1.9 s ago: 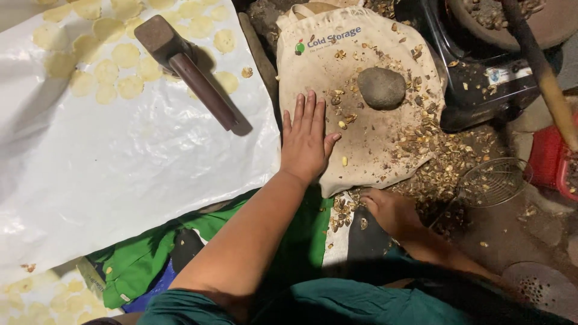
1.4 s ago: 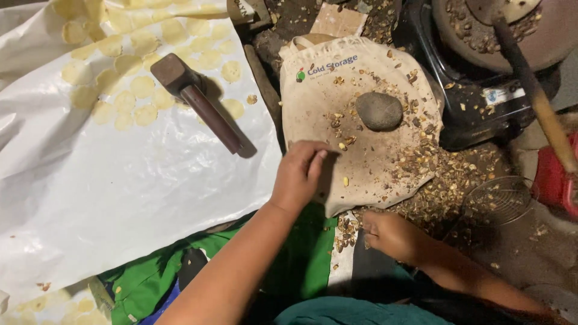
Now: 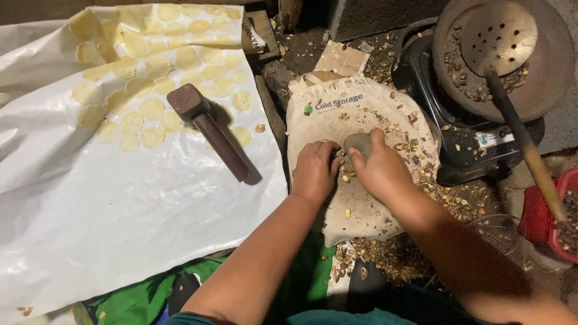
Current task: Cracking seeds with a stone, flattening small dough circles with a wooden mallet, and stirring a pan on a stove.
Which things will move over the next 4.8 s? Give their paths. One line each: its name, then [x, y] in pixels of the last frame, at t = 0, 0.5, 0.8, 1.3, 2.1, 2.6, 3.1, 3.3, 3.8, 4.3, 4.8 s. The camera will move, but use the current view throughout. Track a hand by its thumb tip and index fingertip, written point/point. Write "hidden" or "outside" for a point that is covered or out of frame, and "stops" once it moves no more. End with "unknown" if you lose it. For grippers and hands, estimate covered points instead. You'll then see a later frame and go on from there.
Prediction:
round grey stone: [359, 147] [383, 150] stops
brown square-headed mallet: [205, 123] [205, 123] [205, 123] [205, 123] [205, 123] [205, 123] [209, 132] [201, 129] [192, 134] [183, 123] [186, 139]
left hand: [339, 163]/[336, 149] [338, 158]/[337, 153] [333, 153]/[328, 150] [352, 220]/[353, 215] [313, 172]/[326, 167] [56, 191]/[74, 181] [163, 153]/[167, 148] [180, 147]/[179, 145] [154, 164]/[149, 154] [184, 153]/[179, 150] [154, 165]/[150, 166]
right hand: [352, 152]/[370, 140] [369, 169]/[369, 154] [344, 185]/[351, 179] [382, 195]/[380, 189] [402, 202]/[397, 183] [233, 143]/[253, 119] [194, 143]/[220, 137] [186, 150]/[216, 148] [182, 153]/[211, 143] [176, 141]/[190, 130] [176, 159]/[205, 152]

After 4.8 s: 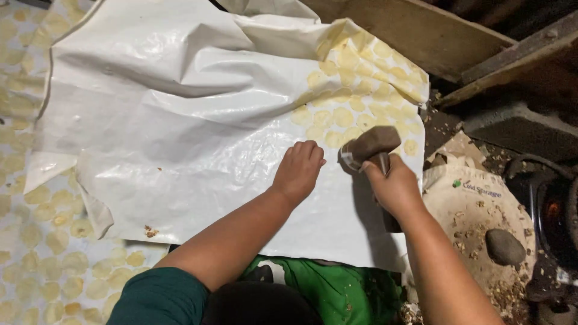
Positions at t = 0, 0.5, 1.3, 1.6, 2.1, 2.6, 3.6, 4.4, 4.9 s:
brown square-headed mallet: [376, 157] [390, 147] [372, 152] [392, 142] [351, 157] [353, 148] [337, 164] [300, 202] [300, 201]
white plastic sheet with yellow discs: [230, 131] [230, 131] [230, 131] [230, 131] [230, 131] [230, 131] [228, 129] [224, 115] [217, 110]
left hand: [326, 160]/[318, 158] [326, 161]/[319, 159] [311, 162]/[318, 159] [328, 162]/[333, 136] [305, 163]/[306, 143] [305, 161]/[306, 144] [308, 138]/[316, 120] [275, 116]/[275, 96] [323, 139]/[330, 107]
right hand: [361, 168]/[376, 173] [378, 156]/[395, 161] [359, 163]/[379, 163] [368, 157]/[387, 165] [341, 171]/[360, 174] [344, 162]/[364, 159] [333, 181]/[354, 172] [301, 226]/[307, 210] [300, 226]/[306, 210]

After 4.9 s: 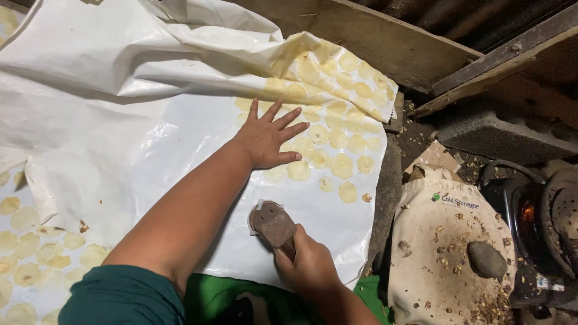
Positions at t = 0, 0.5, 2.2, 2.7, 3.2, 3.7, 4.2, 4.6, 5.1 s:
brown square-headed mallet: [276, 230] [293, 234] [434, 290] stops
white plastic sheet with yellow discs: [185, 131] [196, 125] [396, 174] stops
left hand: [299, 158]/[305, 125] [300, 137]/[297, 104] unknown
right hand: [278, 256]/[284, 237] [305, 231]/[296, 238] outside outside outside outside outside outside outside

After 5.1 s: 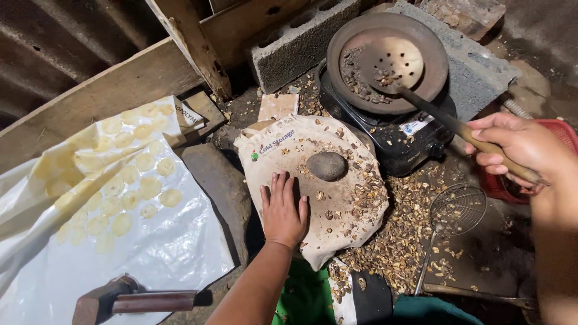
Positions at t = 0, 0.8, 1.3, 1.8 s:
slotted metal ladle with wooden handle: [431, 109] [424, 112] [423, 111] [417, 113]

